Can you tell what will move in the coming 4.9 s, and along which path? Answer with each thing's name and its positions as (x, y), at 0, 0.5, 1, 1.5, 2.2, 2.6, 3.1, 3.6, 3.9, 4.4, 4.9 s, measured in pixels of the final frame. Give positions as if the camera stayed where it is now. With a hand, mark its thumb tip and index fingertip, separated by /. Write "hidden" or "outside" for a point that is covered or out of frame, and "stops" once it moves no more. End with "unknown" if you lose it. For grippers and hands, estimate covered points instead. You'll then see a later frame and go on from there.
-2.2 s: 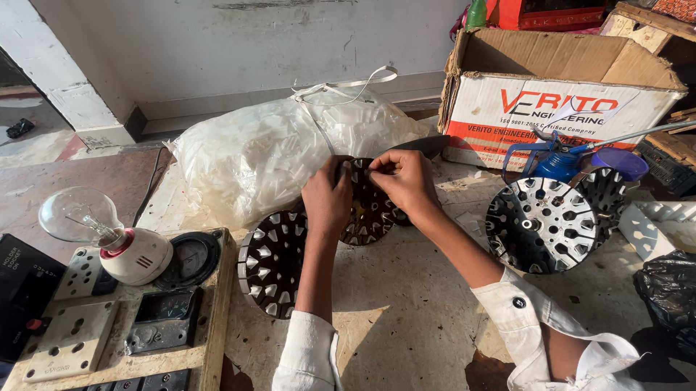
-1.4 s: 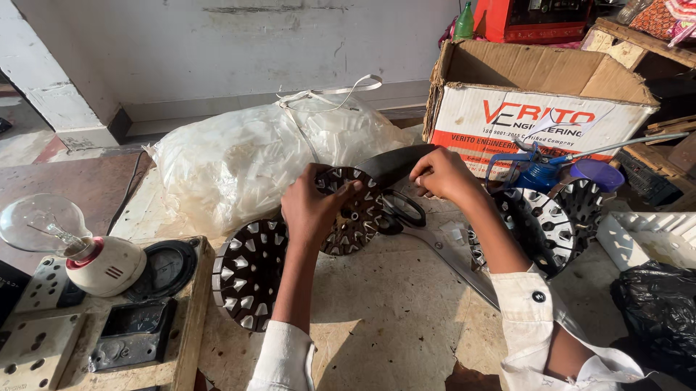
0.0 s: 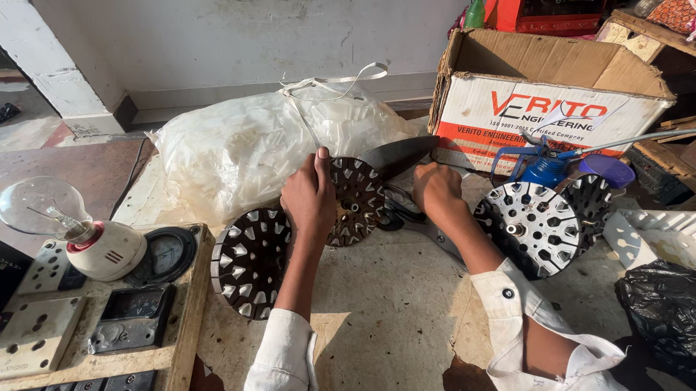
small white insulation piece: hidden (373, 158) (360, 139) (362, 155) (356, 152) (354, 160) (373, 158) hidden hidden hidden hidden
left hand: (321, 149)/(324, 168) (359, 150)/(353, 129) (355, 145)/(356, 141) (351, 152)/(352, 148) (348, 152)/(348, 149) (346, 156)/(344, 159) (335, 152)/(341, 142) (339, 157)/(342, 157) (341, 158)/(346, 157) (357, 182)/(340, 157) (355, 180)/(340, 159)
right hand: (424, 187)/(424, 186) (382, 150)/(385, 150) (371, 151)/(366, 137) (373, 160)/(369, 151) (360, 170)/(357, 138) (358, 177)/(353, 147) (370, 168)/(372, 168) (368, 178)/(364, 183) (367, 174)/(372, 165) (353, 217)/(354, 168) (349, 220)/(354, 179)

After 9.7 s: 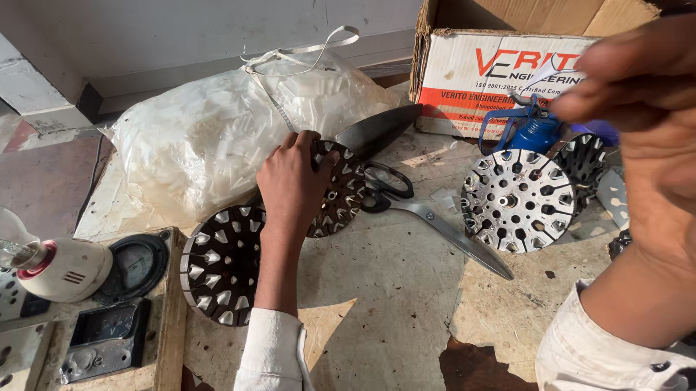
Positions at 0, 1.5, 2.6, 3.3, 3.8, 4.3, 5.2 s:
shiny slotted metal stator disc: (518, 201) (518, 201) (518, 201) (518, 201) (507, 204) (425, 188) (419, 185)
small white insulation piece: hidden (349, 143) (326, 142) hidden hidden hidden hidden
left hand: (335, 156)/(315, 143) (320, 140)/(326, 128) (319, 142)/(313, 121) (352, 131)/(358, 123) (504, 165)/(485, 169) (403, 144)/(402, 157) (392, 141)/(399, 142)
right hand: (621, 141)/(612, 41) (361, 154)/(356, 142) (329, 160)/(328, 135) (569, 57)/(566, 61) outside (420, 158)/(426, 155) (412, 164)/(427, 152)

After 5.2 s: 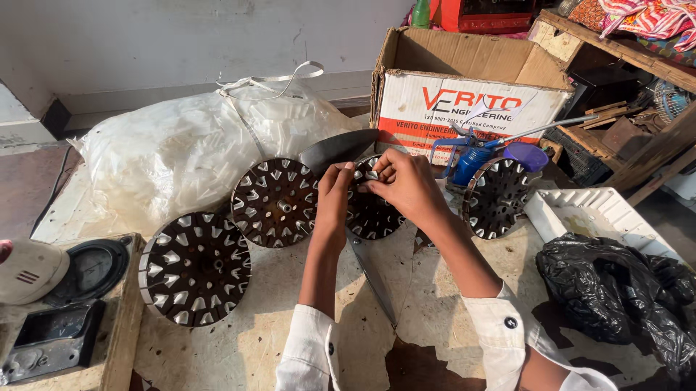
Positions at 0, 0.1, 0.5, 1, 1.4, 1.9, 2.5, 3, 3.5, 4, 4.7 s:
shiny slotted metal stator disc: (372, 200) (373, 199) (378, 196) (375, 198) (379, 199) (379, 199) (374, 198) (378, 195) (385, 193) stops
small white insulation piece: hidden hidden hidden hidden (383, 158) (369, 157) (361, 189) hidden hidden hidden hidden
left hand: (350, 160)/(357, 163) (366, 160)/(355, 151) (377, 173)/(360, 168) (347, 159)/(351, 157) (373, 157)/(375, 153) (362, 155)/(364, 157) (343, 167)/(360, 168) (351, 167)/(367, 173) (383, 175)/(375, 174) (380, 173)/(366, 177) (374, 169)/(375, 161)
right hand: (366, 181)/(380, 172) (372, 178)/(386, 169) (433, 199)/(428, 184) (432, 207)/(430, 201) (388, 156)/(382, 147) (375, 170)/(369, 145) (365, 192)/(364, 183) (371, 183)/(370, 175) (393, 181)/(390, 160) (441, 201)/(432, 194) (406, 179)/(403, 154)

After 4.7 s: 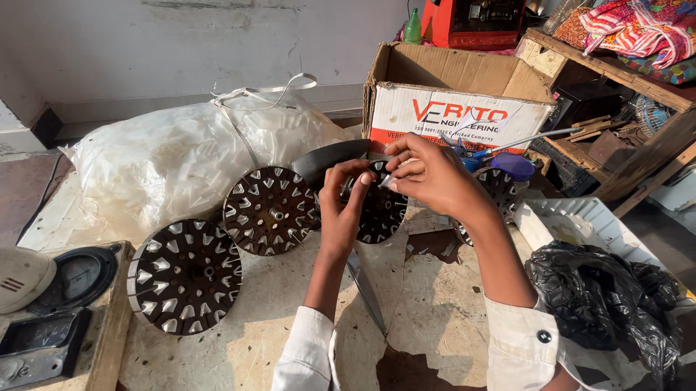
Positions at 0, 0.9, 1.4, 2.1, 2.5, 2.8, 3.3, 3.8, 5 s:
shiny slotted metal stator disc: (376, 202) (376, 201) (378, 198) (381, 196) (382, 196) (385, 194) (384, 193) (364, 199) (362, 200)
small white insulation piece: (386, 180) (370, 166) (381, 174) hidden hidden hidden hidden hidden hidden
left hand: (365, 178)/(366, 170) (363, 161)/(362, 156) (364, 173)/(358, 171) (359, 176)/(358, 196) (364, 174)/(362, 187) (389, 181)/(361, 190) (378, 180)/(360, 187) (353, 171)/(340, 173) (336, 172)/(343, 177)
right hand: (396, 187)/(394, 163) (371, 177)/(363, 146) (385, 174)/(383, 170) (375, 183)/(376, 179) (375, 189)/(377, 177) (400, 194)/(394, 158) (423, 201)/(408, 162) (420, 207)/(412, 198) (422, 206)/(418, 203)

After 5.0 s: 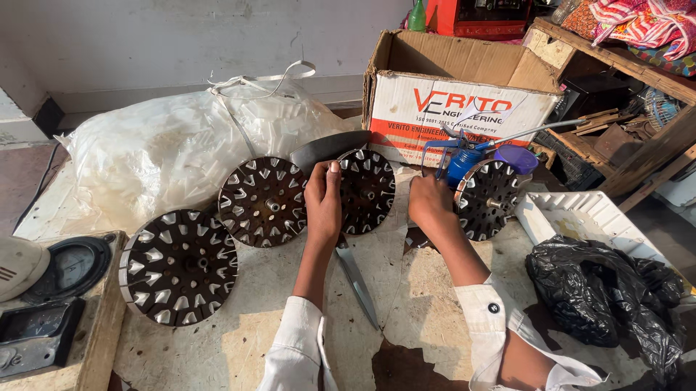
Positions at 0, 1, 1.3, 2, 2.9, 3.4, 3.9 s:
left hand: (334, 163)/(342, 168) (344, 151)/(350, 176) (350, 154)/(356, 171) (349, 154)/(350, 168) (337, 168)/(351, 177) (349, 161)/(353, 164) (357, 165)/(344, 167)
right hand: (422, 199)/(418, 196) (354, 175)/(356, 165) (360, 178)/(362, 170) (362, 175)/(357, 146) (363, 169)/(362, 162) (380, 175)/(384, 151) (410, 206)/(403, 199)

